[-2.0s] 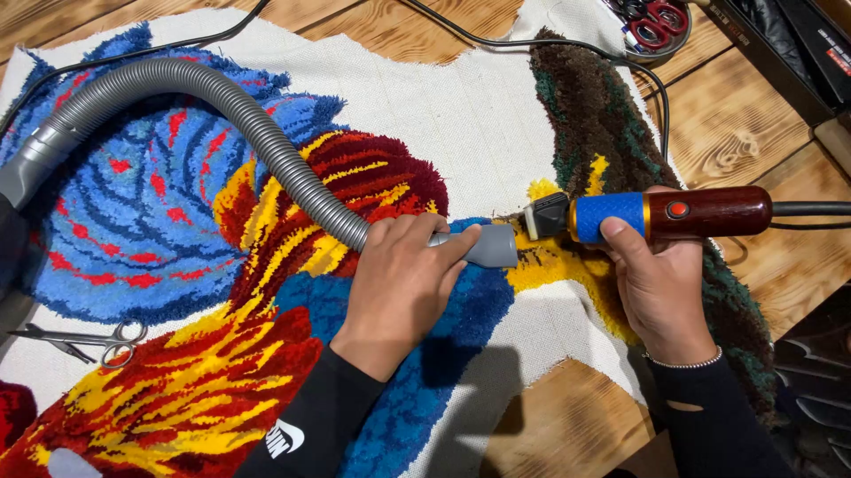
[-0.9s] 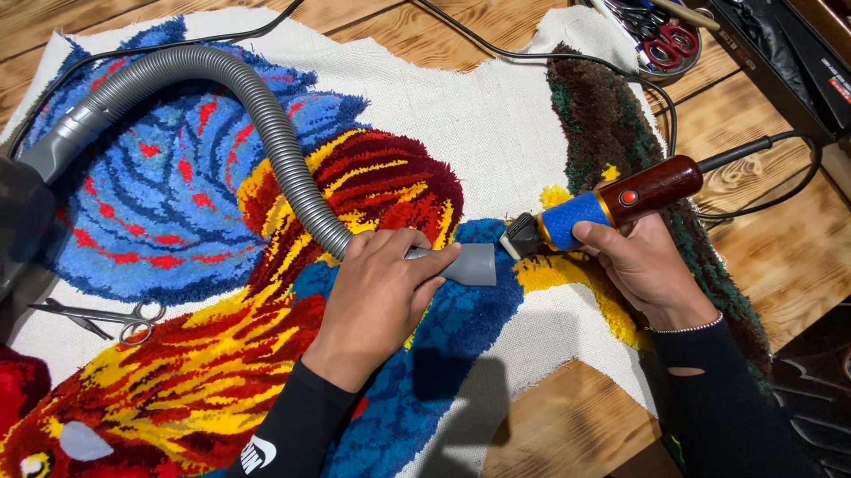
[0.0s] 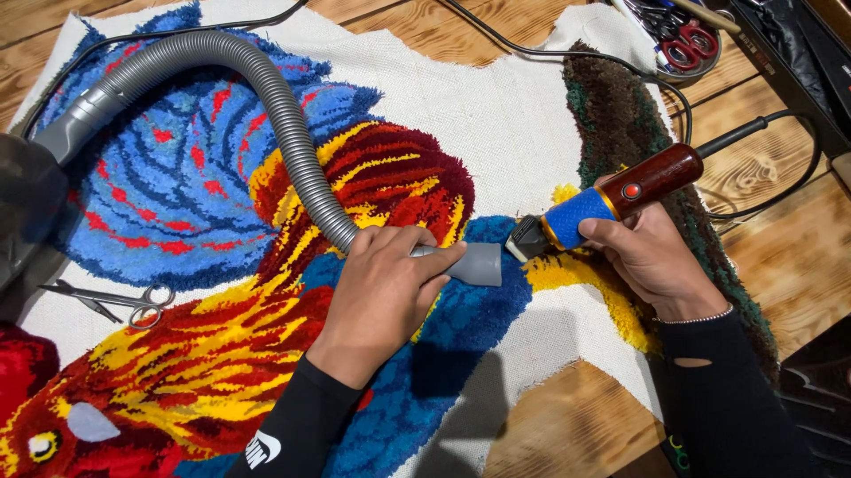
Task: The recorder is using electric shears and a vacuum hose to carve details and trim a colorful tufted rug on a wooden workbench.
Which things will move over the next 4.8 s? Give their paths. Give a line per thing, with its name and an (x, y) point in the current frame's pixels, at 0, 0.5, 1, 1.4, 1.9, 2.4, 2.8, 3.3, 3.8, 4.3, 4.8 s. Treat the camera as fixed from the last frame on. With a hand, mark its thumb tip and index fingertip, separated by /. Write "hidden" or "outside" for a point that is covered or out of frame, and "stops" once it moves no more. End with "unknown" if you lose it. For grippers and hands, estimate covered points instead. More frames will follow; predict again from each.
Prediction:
red and blue electric shears: (610, 200) (611, 196) (610, 193) (606, 201) (599, 207) (603, 209) (612, 207) (605, 216) (599, 220) (680, 204) (741, 215)
gray ribbed vacuum hose: (281, 105) (275, 105) (272, 103) (273, 102) (270, 102) (268, 102) (266, 101) (266, 101) (268, 98) (282, 103) (320, 110)
left hand: (446, 285)/(462, 250) (440, 286)/(459, 252) (436, 286)/(452, 254) (435, 285)/(450, 251) (432, 284)/(446, 252) (430, 284)/(443, 250) (428, 285)/(441, 251) (427, 284)/(441, 250) (427, 283)/(440, 247) (469, 275)/(485, 242) (538, 254)/(555, 231)
right hand: (584, 225)/(594, 188) (582, 218)/(597, 184) (579, 213)/(589, 195) (575, 222)/(594, 188) (570, 224)/(583, 198) (573, 225)/(593, 195) (580, 219)/(594, 203) (570, 229)/(594, 202) (562, 231)/(572, 215) (647, 201)/(644, 211) (733, 190)/(734, 201)

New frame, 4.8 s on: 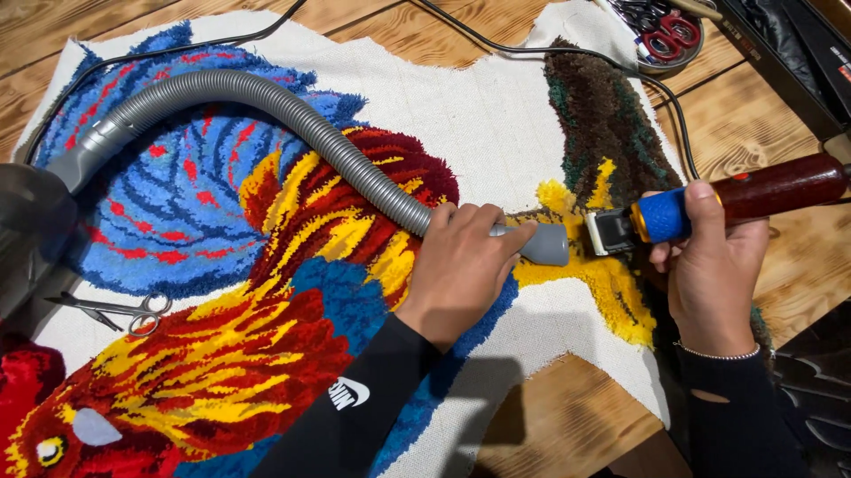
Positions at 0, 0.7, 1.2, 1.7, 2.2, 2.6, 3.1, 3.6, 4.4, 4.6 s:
red and blue electric shears: (711, 206) (728, 215) (726, 230) (711, 230) (701, 223) (693, 217) (689, 215) (685, 212) (700, 212) (735, 219)
gray ribbed vacuum hose: (295, 116) (305, 107) (310, 95) (301, 100) (298, 101) (300, 104) (291, 100) (295, 104) (303, 105) (319, 112)
left hand: (517, 252)/(533, 228) (510, 228)/(542, 207) (504, 220)/(532, 196) (502, 237)/(519, 203) (492, 244)/(509, 211) (496, 245)/(513, 213) (480, 243)/(494, 210) (490, 248)/(506, 219) (501, 245)/(518, 215) (526, 235)/(545, 207)
right hand: (702, 182)/(704, 193) (688, 203)/(687, 210) (686, 223)/(722, 217) (664, 227)/(707, 219) (656, 227)/(701, 205) (652, 219)/(682, 206) (649, 218)/(680, 204) (648, 213)/(669, 201) (661, 213)/(681, 202) (700, 205)/(705, 208)

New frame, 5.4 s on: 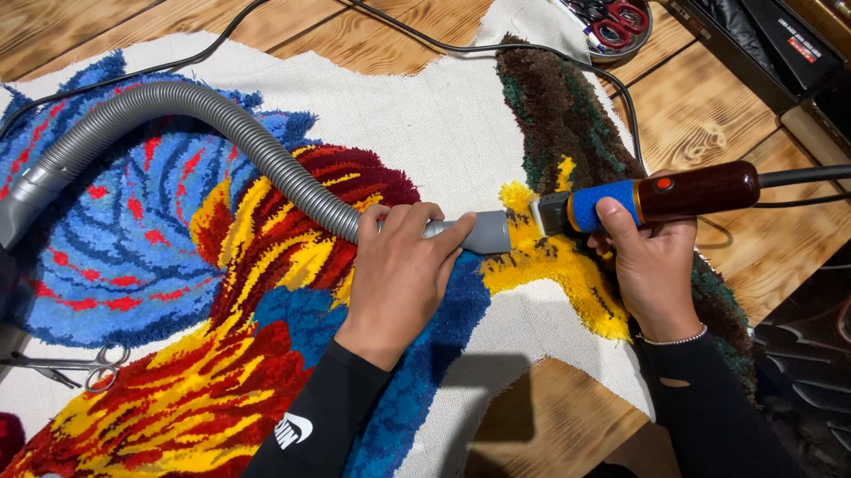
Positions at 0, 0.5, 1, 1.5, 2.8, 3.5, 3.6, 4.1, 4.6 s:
red and blue electric shears: (642, 200) (630, 198) (688, 199) (689, 200) (663, 185) (643, 180) (643, 180) (635, 184) (652, 187)
gray ribbed vacuum hose: (247, 131) (246, 130) (274, 139) (270, 131) (278, 135) stops
left hand: (458, 250)/(473, 216) (457, 248)/(470, 216) (493, 242)/(507, 208) (463, 248)/(486, 220) (477, 242)/(499, 215) (478, 241)/(500, 214) (477, 240)/(499, 212) (479, 237)/(501, 211) (485, 243)/(501, 213)
right hand: (604, 200)/(618, 199) (595, 199)/(615, 193) (664, 185)/(677, 188) (667, 186)/(689, 179) (628, 187)/(663, 168) (604, 178)/(649, 142) (603, 178)/(647, 145) (598, 179)/(632, 161) (613, 183)/(656, 157)

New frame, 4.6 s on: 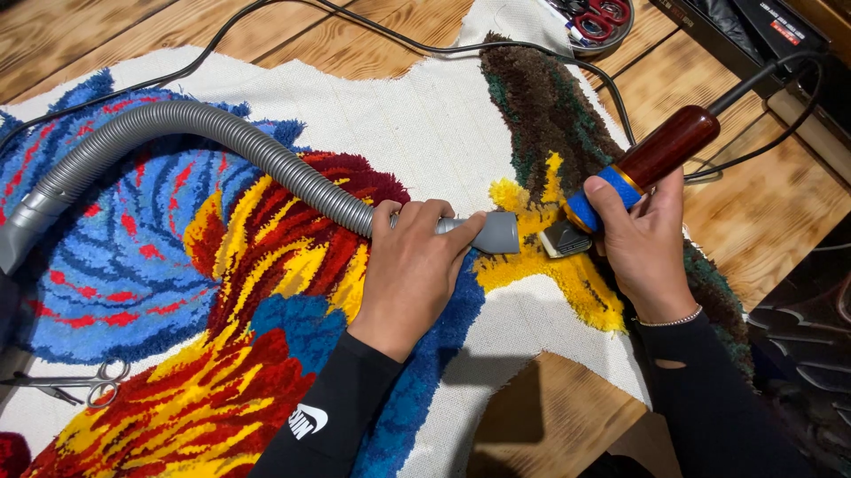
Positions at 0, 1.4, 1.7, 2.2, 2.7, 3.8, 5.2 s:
red and blue electric shears: (630, 182) (616, 187) (615, 192) (630, 196) (622, 203) (670, 210) (632, 216)
gray ribbed vacuum hose: (261, 149) (251, 144) (252, 143) (250, 139) (249, 139) (255, 156) (246, 163)
left hand: (469, 246)/(483, 215) (452, 243)/(468, 217) (450, 242)/(468, 215) (448, 240)/(466, 213) (448, 239)/(466, 211) (452, 234)/(477, 200) (452, 254)/(466, 224)
right hand: (592, 180)/(632, 152) (580, 187)/(612, 164) (579, 190)/(613, 172) (592, 190)/(632, 177) (583, 195)/(616, 191) (622, 208)/(670, 188) (585, 235)/(629, 197)

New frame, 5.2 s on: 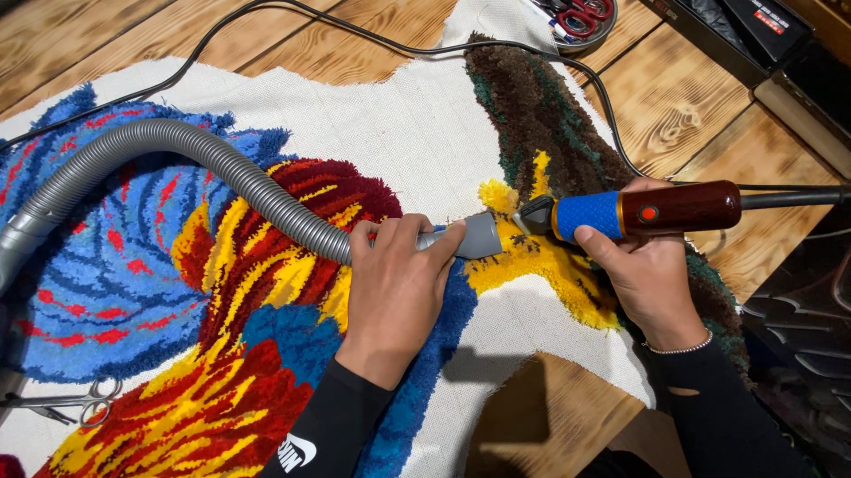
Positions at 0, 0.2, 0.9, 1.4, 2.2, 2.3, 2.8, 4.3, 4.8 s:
red and blue electric shears: (626, 214) (622, 211) (630, 211) (617, 207) (677, 202) (676, 200) (687, 228) (636, 202) (608, 207)
gray ribbed vacuum hose: (235, 169) (234, 167) (234, 170) (226, 163) (242, 165) (241, 167) (256, 175) (238, 157) (239, 161)
left hand: (446, 255)/(460, 225) (446, 256)/(459, 226) (448, 259)/(461, 227) (435, 255)/(448, 222) (446, 254)/(472, 219) (449, 252)/(469, 217) (483, 255)/(497, 221) (445, 258)/(460, 229) (445, 262)/(460, 232)
right hand: (579, 233)/(622, 194) (576, 231)/(615, 195) (591, 225)/(623, 191) (578, 223)/(604, 191) (655, 192)/(640, 192) (659, 187)/(649, 190) (640, 223)/(679, 217) (590, 211)/(625, 195) (566, 216)/(599, 195)

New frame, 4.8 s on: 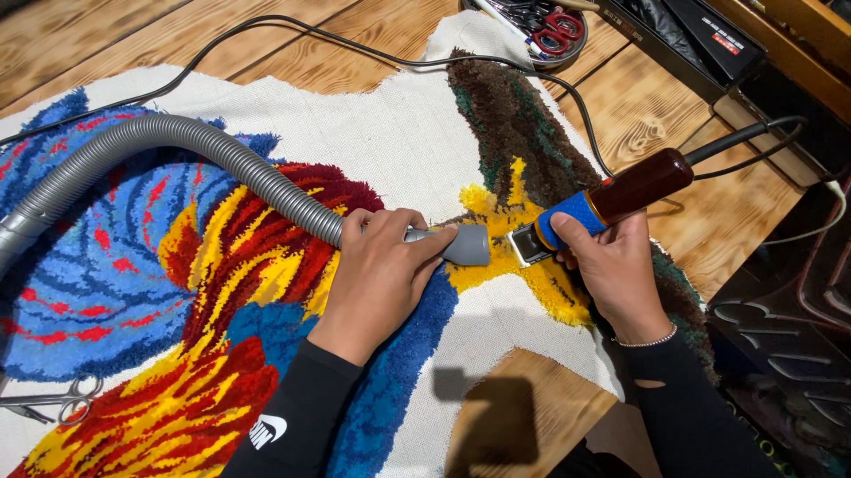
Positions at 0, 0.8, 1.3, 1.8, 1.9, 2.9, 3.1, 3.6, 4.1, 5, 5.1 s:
red and blue electric shears: (598, 207) (592, 217) (589, 214) (575, 213) (569, 213) (577, 203) (588, 200) (581, 196) (568, 196) (560, 196) (559, 197)
gray ribbed vacuum hose: (235, 157) (220, 156) (215, 151) (210, 149) (211, 150) (202, 146) (215, 153) (211, 144) (212, 144) (203, 140) (202, 140)
left hand: (439, 259)/(453, 230) (418, 258)/(432, 227) (411, 254)/(424, 227) (412, 253)/(424, 223) (413, 254)/(425, 224) (405, 257)/(419, 226) (423, 257)/(438, 228) (417, 263)/(431, 238) (416, 262)/(429, 239) (410, 257)/(422, 232) (409, 259)/(421, 234)
right hand: (558, 216)/(590, 196) (556, 223)/(580, 207) (550, 219)/(573, 207) (536, 222)/(564, 204) (534, 223)/(559, 205) (542, 204)/(570, 197) (557, 196)/(584, 190) (542, 208)/(577, 176) (527, 209)/(567, 175) (523, 208)/(560, 172) (522, 209)/(558, 172)

